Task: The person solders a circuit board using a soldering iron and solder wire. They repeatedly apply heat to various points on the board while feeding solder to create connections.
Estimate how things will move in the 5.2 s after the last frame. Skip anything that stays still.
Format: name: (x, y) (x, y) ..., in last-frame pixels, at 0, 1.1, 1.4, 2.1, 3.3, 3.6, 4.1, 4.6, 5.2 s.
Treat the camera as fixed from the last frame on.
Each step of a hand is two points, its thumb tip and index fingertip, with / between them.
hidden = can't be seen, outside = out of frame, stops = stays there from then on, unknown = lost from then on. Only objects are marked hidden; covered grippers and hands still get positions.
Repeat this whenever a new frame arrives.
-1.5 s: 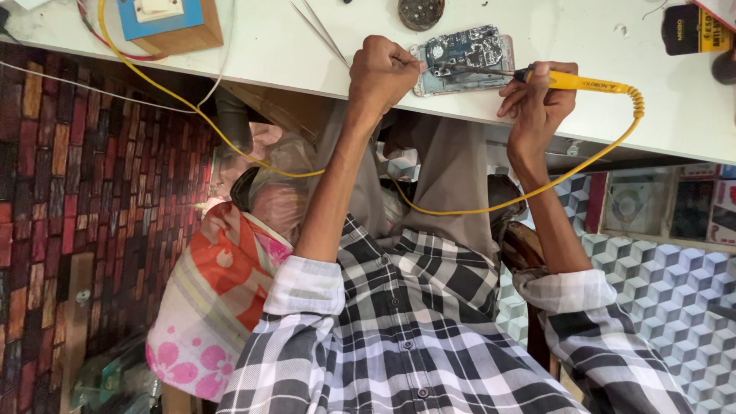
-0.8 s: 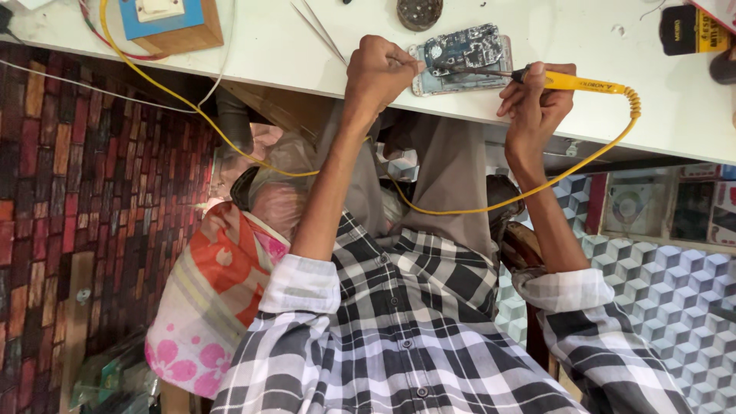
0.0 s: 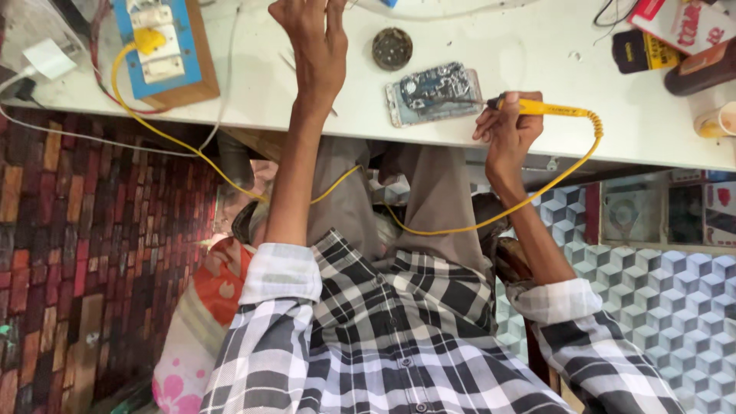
yellow soldering iron: (526, 107) (522, 107) (525, 104) (522, 109) (546, 112) (582, 106) (580, 111) (523, 107) (523, 107)
metal tweezers: (290, 64) (295, 68) (292, 76) (261, 88) (289, 73) stops
black and green screwdriver: hidden (299, 1) (299, 1) (299, 1) (295, 16) (418, 31) (422, 48) (349, 61) (359, 60)
left hand: outside (321, 105)/(293, 97) (305, 112)/(283, 110) (251, 96)/(245, 100) (303, 34)/(295, 17) (412, 39)/(416, 29) (417, 48)/(423, 41) (336, 61)/(339, 45) (355, 61)/(361, 40)
right hand: (514, 95)/(507, 100) (511, 94)/(506, 101) (515, 94)/(507, 102) (513, 98)/(507, 104) (544, 96)/(526, 106) (592, 93)/(568, 104) (589, 94)/(565, 104) (519, 95)/(508, 102) (516, 94)/(507, 102)

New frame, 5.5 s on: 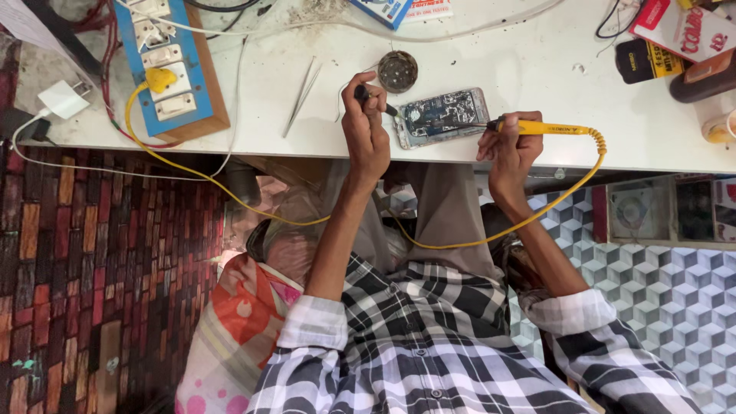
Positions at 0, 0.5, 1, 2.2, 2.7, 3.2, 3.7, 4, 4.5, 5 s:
yellow soldering iron: (524, 127) (520, 126) (523, 127) (525, 130) (529, 132) (528, 131) (532, 131) (530, 130) (529, 122) (527, 101)
left hand: (371, 93)/(372, 71) (374, 98)/(375, 77) (371, 97)/(371, 74) (372, 98)/(373, 83) (372, 97)/(372, 83) (376, 97)/(379, 87) stops
right hand: (515, 117)/(508, 120) (509, 117)/(504, 119) (512, 118)/(507, 121) (514, 121)/(512, 123) (518, 123)/(515, 124) (515, 124)/(514, 124) (518, 123)/(518, 122) (519, 123)/(516, 122) (518, 107)/(514, 122) (514, 87)/(512, 105)

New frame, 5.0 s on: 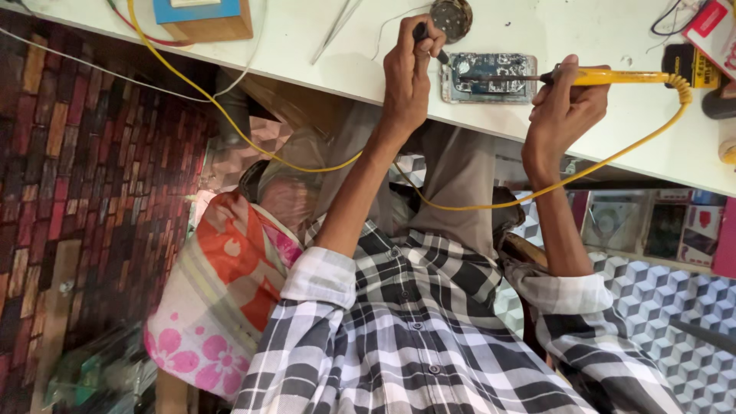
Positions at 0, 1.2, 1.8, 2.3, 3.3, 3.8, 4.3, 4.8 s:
yellow soldering iron: (584, 76) (580, 28) (610, 62) (605, 106) (594, 111) (567, 114) (549, 108) (549, 108)
black and green screwdriver: (431, 45) (425, 32) (429, 31) (436, 31) (432, 32) (428, 34) (426, 33) (422, 33)
left hand: (427, 36)/(435, 31) (419, 20)/(423, 17) (423, 18)/(426, 20) (438, 19)/(438, 17) (428, 21)/(436, 19) (424, 21)/(429, 16) (421, 20)/(426, 16) (417, 19)/(421, 17)
right hand: (576, 57)/(566, 78) (563, 24)/(566, 39) (602, 42)/(593, 57) (594, 93)/(606, 91) (597, 105)/(594, 99) (563, 100)/(552, 105) (541, 96)/(535, 97) (541, 94)/(535, 99)

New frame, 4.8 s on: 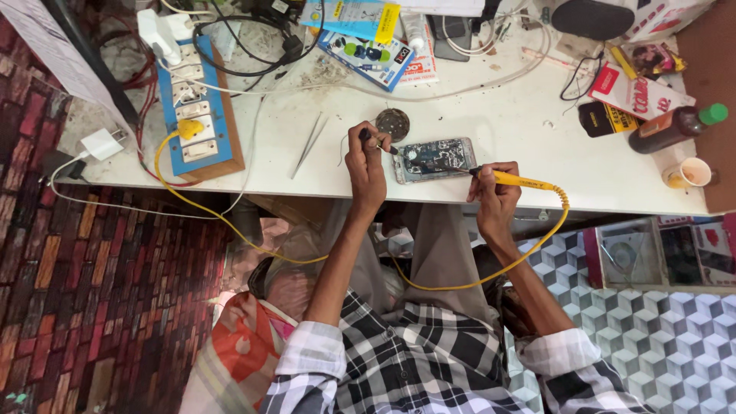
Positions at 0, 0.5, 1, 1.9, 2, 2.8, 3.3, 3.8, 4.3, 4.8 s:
yellow soldering iron: (499, 176) (496, 176) (498, 179) (498, 178) (500, 179) (530, 173) (531, 173) (519, 172) (509, 172) (505, 159)
black and green screwdriver: (378, 143) (376, 142) (377, 142) (376, 139) (377, 139) (383, 159) (380, 169) (371, 162) (367, 149) (370, 145)
opened phone with exposed circuit board: (435, 160) (435, 160) (435, 160) (435, 160) (435, 160) (438, 162) (433, 162) (421, 163) stops
left hand: (372, 135)/(376, 132) (369, 133)/(375, 129) (369, 133)/(374, 130) (369, 131)/(373, 127) (368, 131)/(373, 128) (376, 155)/(385, 151) (382, 166)/(386, 159) (366, 154)/(373, 150) (363, 142)/(369, 134) (368, 141)/(374, 135)
right hand: (488, 167)/(487, 170) (485, 167)/(483, 169) (488, 169)/(486, 171) (487, 170)/(486, 172) (488, 170)/(487, 173) (526, 163)/(514, 166) (528, 161)/(517, 164) (512, 163)/(502, 164) (501, 165)/(494, 165) (491, 151)/(488, 152)

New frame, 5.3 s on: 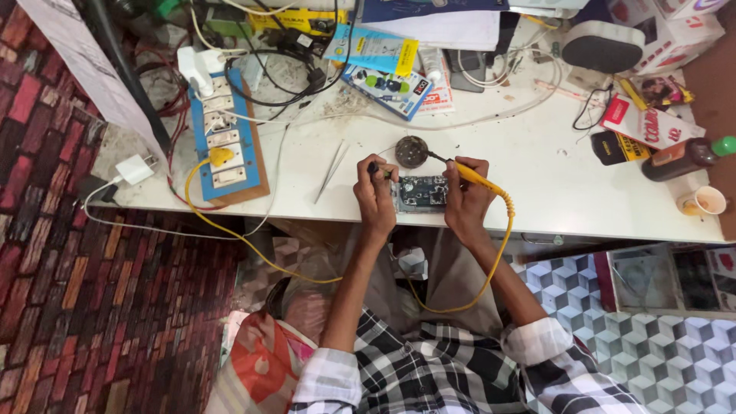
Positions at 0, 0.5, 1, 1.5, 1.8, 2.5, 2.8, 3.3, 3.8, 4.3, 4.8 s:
yellow soldering iron: (465, 171) (466, 171) (467, 173) (467, 175) (461, 175) (462, 176) (459, 177) (507, 198) (495, 203) stops
right hand: (451, 163)/(458, 161) (452, 163)/(457, 165) (452, 164)/(458, 165) (452, 166)/(460, 164) (446, 167)/(454, 166) (445, 167)/(453, 166) (444, 167)/(451, 167) (501, 190)/(493, 197) (484, 197)/(482, 194) (489, 191)/(484, 194) (489, 190)/(483, 193)

